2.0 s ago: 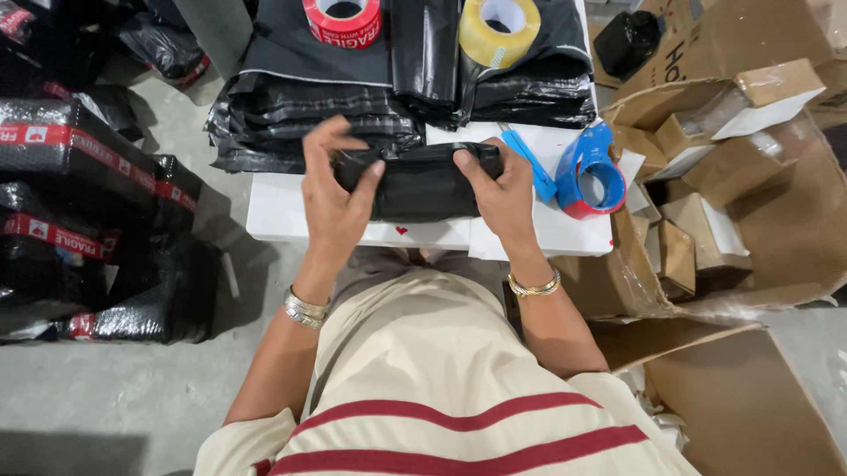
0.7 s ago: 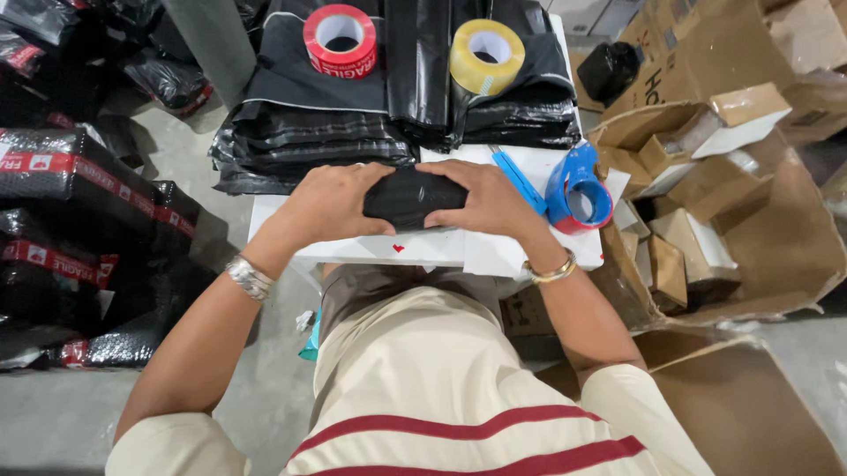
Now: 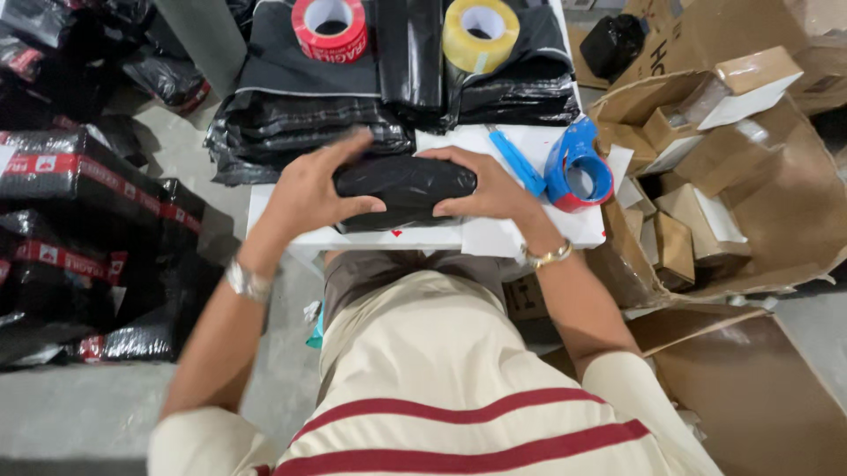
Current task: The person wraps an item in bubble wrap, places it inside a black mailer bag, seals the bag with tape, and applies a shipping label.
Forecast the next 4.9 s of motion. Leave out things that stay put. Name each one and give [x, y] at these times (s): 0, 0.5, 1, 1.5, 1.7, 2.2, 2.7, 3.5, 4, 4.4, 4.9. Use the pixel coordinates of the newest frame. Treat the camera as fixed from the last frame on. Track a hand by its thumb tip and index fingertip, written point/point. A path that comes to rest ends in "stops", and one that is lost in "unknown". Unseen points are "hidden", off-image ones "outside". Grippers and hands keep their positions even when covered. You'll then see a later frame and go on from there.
black mailer package: [401, 189] [409, 109] [394, 156] [403, 172] [393, 196] [402, 169] [408, 130] [374, 95] [467, 143] [413, 124] [406, 174]
blue tape dispenser with red tape: [578, 169] [578, 169] [569, 164] [515, 135] [449, 157] [435, 183] [466, 196] [492, 220] [527, 187] [549, 166] [558, 161]
left hand: [382, 207]/[366, 145] [415, 202]/[371, 147] [404, 215]/[376, 173] [419, 230]/[376, 174] [424, 233]/[364, 168] [422, 234]/[382, 181] [409, 213]/[391, 160] [309, 146]/[327, 140] [346, 156]/[377, 147] [339, 161]/[398, 145] [353, 196]/[355, 180]
right hand: [438, 213]/[424, 157] [406, 243]/[412, 174] [542, 199]/[576, 139] [563, 122]/[550, 100] [505, 129]/[478, 103] [478, 161]/[453, 139] [536, 206]/[514, 165] [517, 246]/[523, 206] [481, 214]/[487, 187] [533, 201]/[545, 159] [522, 222]/[536, 202]

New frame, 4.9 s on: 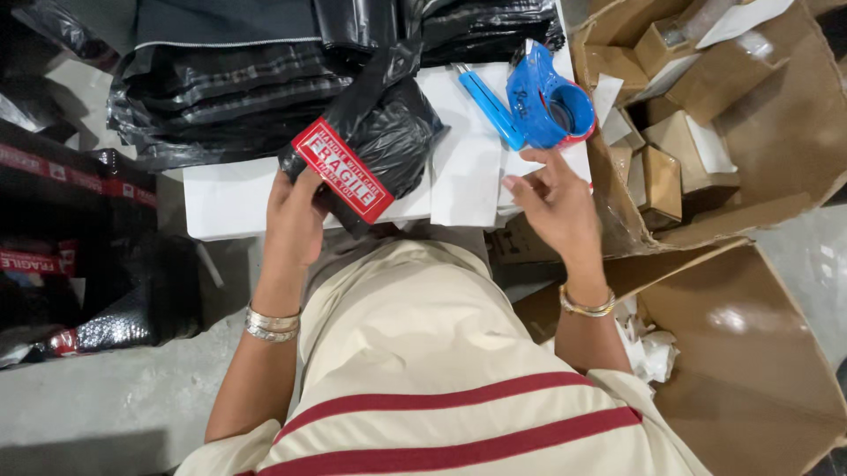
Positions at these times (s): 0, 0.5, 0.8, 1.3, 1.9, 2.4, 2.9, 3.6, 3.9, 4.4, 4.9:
black mailer package: [368, 145] [349, 150] [349, 147] [338, 154] stops
white shipping label: [466, 178] [447, 182] [444, 179] [454, 175] [462, 149] [417, 138] [413, 132] [412, 110] [415, 110] [467, 119] [479, 162]
left hand: [315, 167]/[316, 146] [275, 162]/[279, 144] [280, 170]/[264, 146] [305, 189]/[295, 175] [432, 182]/[421, 197] [424, 173]/[436, 172] [441, 193]/[433, 168] [448, 200]/[445, 171] [448, 201]/[447, 171] [450, 221]/[462, 188] [428, 186]/[433, 193]
right hand: [511, 181]/[527, 156] [483, 182]/[502, 150] [466, 188]/[471, 162] [483, 172]/[480, 155] [501, 164]/[508, 155] [445, 198]/[455, 181] [455, 197]/[464, 190] [465, 202]/[463, 194] [468, 201]/[465, 193] [463, 205]/[470, 196] [530, 198]/[536, 193]

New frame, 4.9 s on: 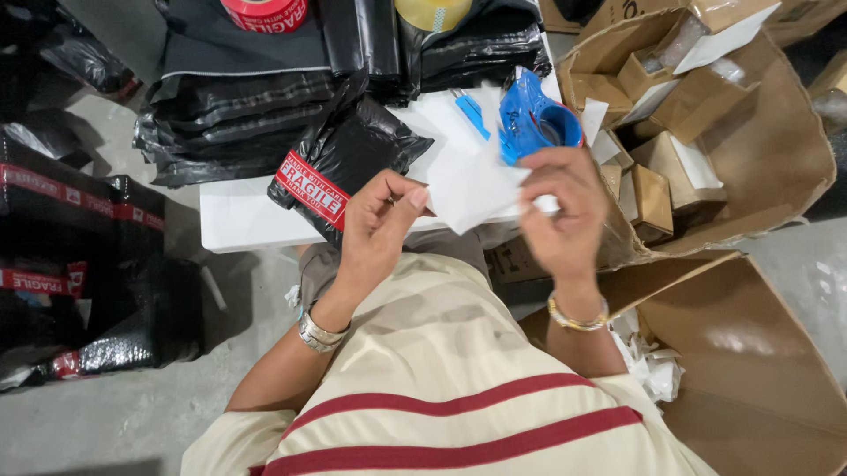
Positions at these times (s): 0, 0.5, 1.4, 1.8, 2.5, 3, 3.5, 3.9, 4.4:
black mailer package: [347, 159] [347, 159] [347, 159] [352, 164] [413, 144] [411, 154] [379, 165] [350, 152] [371, 130]
white shipping label: [466, 169] [455, 189] [448, 197] [447, 201] [461, 219] [426, 195] [389, 162] [353, 148] [374, 132]
white label backing paper: [540, 201] [638, 165] [625, 201] [625, 201] hidden hidden hidden hidden hidden
left hand: [420, 195]/[426, 202] [408, 192]/[409, 202] [296, 156]/[289, 148] [363, 192]/[305, 123] [412, 217]/[452, 165] [394, 226]/[417, 149] [356, 206]/[356, 123] [345, 216]/[292, 130] [389, 202]/[321, 138]
right hand: [516, 202]/[521, 198] [679, 169]/[694, 169] [473, 186]/[483, 190] [467, 182]/[468, 193] [456, 183]/[451, 192] [447, 219]/[431, 195] [414, 192]/[430, 166] [426, 160]/[431, 123] [422, 97]/[410, 71]

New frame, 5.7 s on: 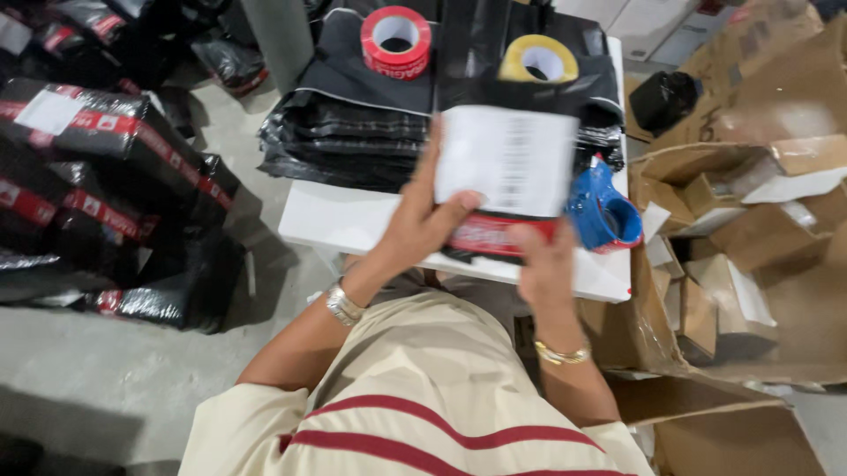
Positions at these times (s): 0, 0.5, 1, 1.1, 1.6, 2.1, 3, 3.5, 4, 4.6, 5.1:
white label backing paper: hidden hidden hidden hidden hidden hidden hidden hidden [760, 232] [736, 267] [736, 267]
small cardboard box with bubble wrap: [697, 319] [697, 319] [697, 319] [697, 319] [697, 319] [747, 335] outside [528, 163] [521, 167] [520, 178] [531, 180]
white shipping label: hidden hidden hidden hidden hidden hidden [711, 212] [515, 219] [513, 220] [509, 229] [514, 230]
blue utility knife: [550, 199] [550, 199] [550, 199] [550, 199] [550, 199] [550, 199] [550, 199] [550, 199] [550, 199] [561, 198] [557, 247]
left hand: [478, 197]/[435, 118] [413, 199]/[434, 181] [479, 205]/[494, 193] [486, 195]/[503, 185] [688, 258]/[706, 242] [691, 365]/[679, 351] [642, 230]/[645, 144] [480, 222]/[455, 122] [486, 226]/[448, 136] [478, 229]/[445, 138] [476, 228]/[457, 139]
right hand: [515, 246]/[530, 210] [765, 139]/[788, 112] [504, 85]/[494, 72] [525, 95]/[513, 78] [726, 225]/[709, 213] [710, 326]/[727, 325] [725, 217]/[812, 172] [568, 209]/[599, 187] [766, 237]/[771, 236] [567, 222]/[579, 197] [561, 271]/[575, 260]

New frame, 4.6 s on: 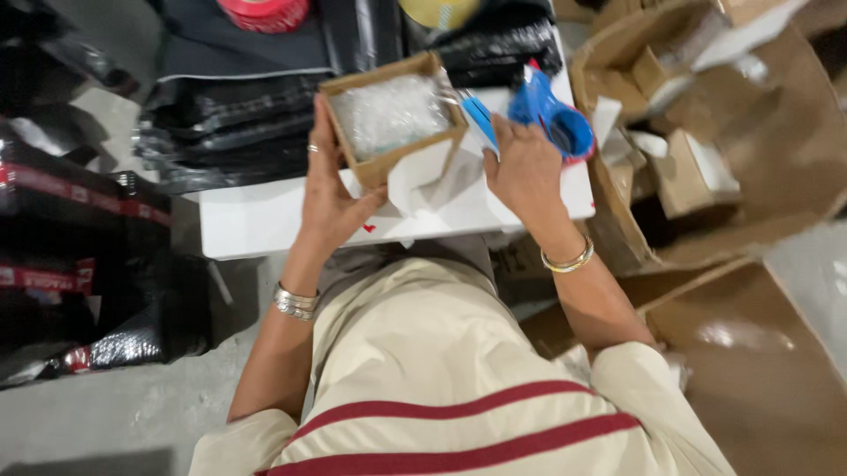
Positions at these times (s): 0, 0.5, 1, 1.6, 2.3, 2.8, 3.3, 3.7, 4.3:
small cardboard box with bubble wrap: [393, 126] [399, 128] [404, 124] [398, 123] [398, 118] [399, 120] [397, 123] [368, 98] [337, 89]
white shipping label: [418, 178] [416, 182] [414, 184] [408, 189] [414, 179] [421, 188] [432, 255] [429, 200] [447, 191]
blue utility knife: [479, 122] [487, 176] [484, 188] [471, 175] [516, 155] [476, 134] [474, 154] stops
left hand: [388, 186]/[311, 97] [382, 188]/[310, 99] [385, 178]/[390, 148] [388, 178]/[390, 150] [386, 174]/[390, 146] [391, 173]/[389, 149] [404, 169]/[337, 108] [371, 125]/[297, 65] [282, 106]/[273, 74]
right hand: [486, 148]/[491, 118] [495, 202]/[505, 186] [527, 196]/[505, 179] [512, 188]/[485, 166] [559, 172]/[539, 153] [489, 175]/[493, 126] [451, 275]/[413, 231] [451, 279]/[408, 222] [479, 196]/[484, 185]

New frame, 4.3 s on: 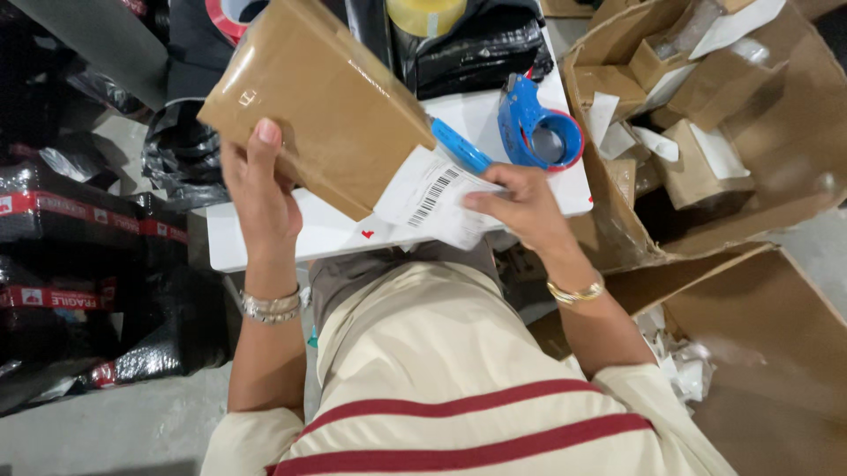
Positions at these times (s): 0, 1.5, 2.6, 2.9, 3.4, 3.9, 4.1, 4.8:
small cardboard box with bubble wrap: [320, 106] [341, 141] [368, 143] stops
white shipping label: [434, 198] [452, 239] [454, 231] stops
yellowish clear tape roll: [426, 13] [426, 13] [426, 13] [399, 13] [358, 3] outside stops
left hand: [264, 125]/[258, 96] [359, 196]/[259, 139] [253, 185]/[245, 172] [271, 193]/[269, 185] [281, 194]/[279, 188] [286, 194]/[284, 187] stops
right hand: [465, 202]/[470, 191] [430, 199]/[426, 182] [512, 63]/[508, 58] [461, 22]/outside unknown

